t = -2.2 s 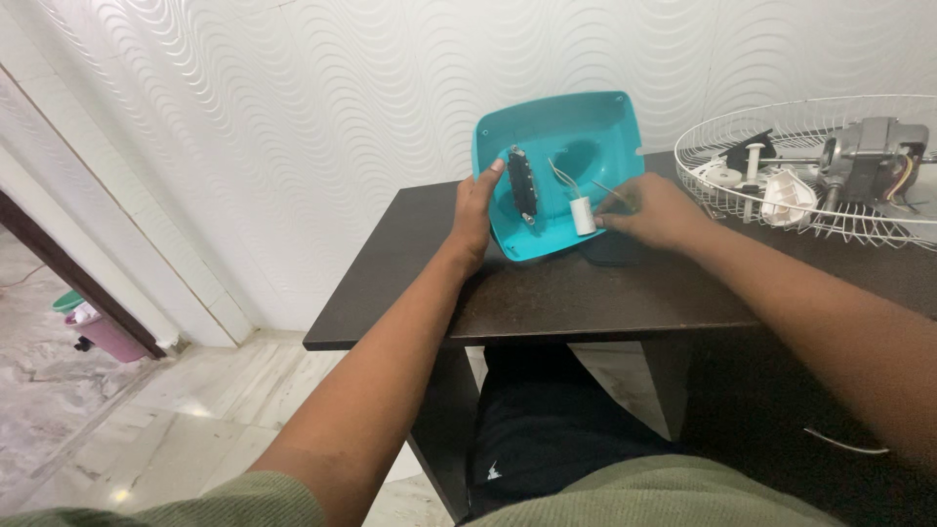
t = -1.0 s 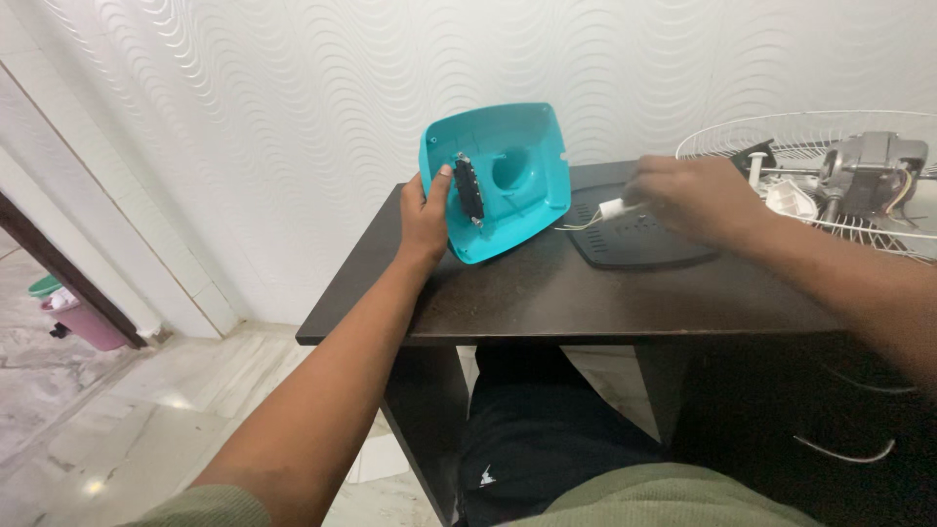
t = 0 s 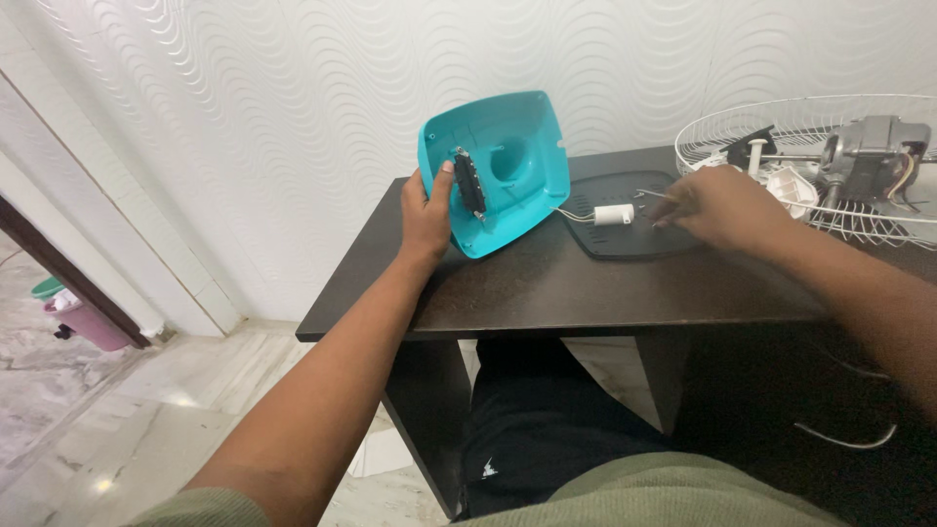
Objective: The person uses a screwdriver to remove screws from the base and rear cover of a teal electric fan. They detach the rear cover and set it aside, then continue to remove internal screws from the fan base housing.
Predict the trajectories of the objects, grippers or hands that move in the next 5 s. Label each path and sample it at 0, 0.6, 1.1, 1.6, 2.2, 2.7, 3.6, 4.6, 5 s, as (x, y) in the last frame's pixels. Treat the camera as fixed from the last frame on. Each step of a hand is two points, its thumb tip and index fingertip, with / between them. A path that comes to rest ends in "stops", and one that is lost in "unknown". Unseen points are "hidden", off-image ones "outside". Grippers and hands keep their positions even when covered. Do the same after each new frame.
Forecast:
teal fan base housing: (493, 170) (487, 115) (543, 120) (526, 141) (538, 140) (543, 140) (523, 139) stops
yellow-handled screwdriver: (663, 196) (671, 144) (640, 147) (613, 162) (583, 192) (574, 198) (549, 179) stops
left hand: (449, 164)/(458, 176) (515, 148)/(482, 133) (510, 145)/(519, 156) (517, 170)/(515, 169) (522, 182)/(521, 169) (526, 181)/(521, 163) (506, 183)/(495, 157) (511, 186)/(506, 163) (510, 184)/(504, 165)
right hand: (666, 226)/(653, 224) (627, 158)/(630, 177) (609, 168)/(619, 141) (614, 173)/(616, 153) (577, 200)/(571, 184) (570, 203)/(568, 194) (572, 182)/(536, 182) (535, 193)/(546, 175) (555, 187)/(548, 180)

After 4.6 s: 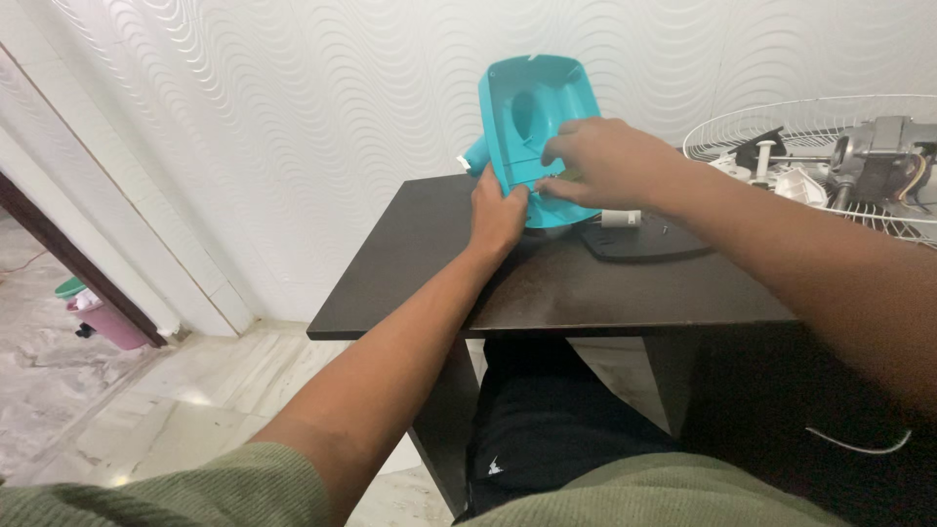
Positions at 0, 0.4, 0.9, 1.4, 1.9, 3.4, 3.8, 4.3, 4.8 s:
yellow-handled screwdriver: (559, 177) (564, 177) (569, 174) (565, 174) (567, 174) (579, 179) (553, 179) (544, 189) (547, 190)
right hand: (545, 190)/(556, 172) (566, 184)/(559, 177) (569, 186)/(564, 177) (564, 183)/(568, 175) (565, 181)/(576, 178) (581, 197)/(575, 176) (537, 199)/(556, 180) (538, 198)/(544, 184) (540, 203)/(545, 184)

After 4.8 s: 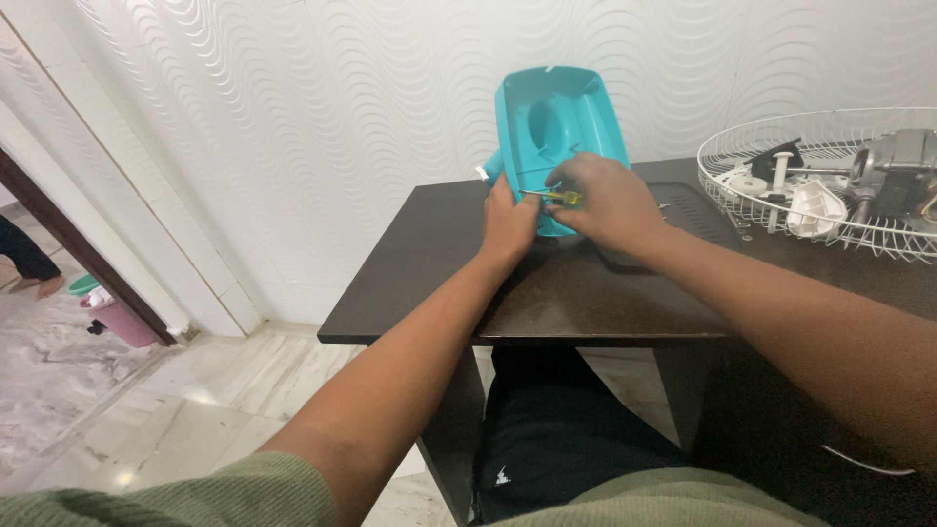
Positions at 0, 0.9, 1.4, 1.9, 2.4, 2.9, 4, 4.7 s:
teal fan base housing: (558, 145) (559, 150) (543, 152) (533, 161) (528, 150) (533, 156) stops
yellow-handled screwdriver: (559, 196) (648, 173) (717, 218) (717, 217) (724, 207) (651, 185) (622, 203) (611, 202)
left hand: (537, 183)/(528, 170) (529, 192)/(525, 175) (502, 201)/(478, 162) (484, 196)/(445, 147) (550, 200)/(560, 158) (561, 217)/(564, 191) (563, 211)/(567, 197) (560, 213)/(566, 198)
right hand: (552, 209)/(557, 190) (624, 187)/(626, 170) (697, 234)/(706, 230) (706, 242)/(709, 238) (718, 220)/(726, 205) (654, 185)/(647, 174) (613, 203)/(618, 191) (621, 219)/(602, 201)

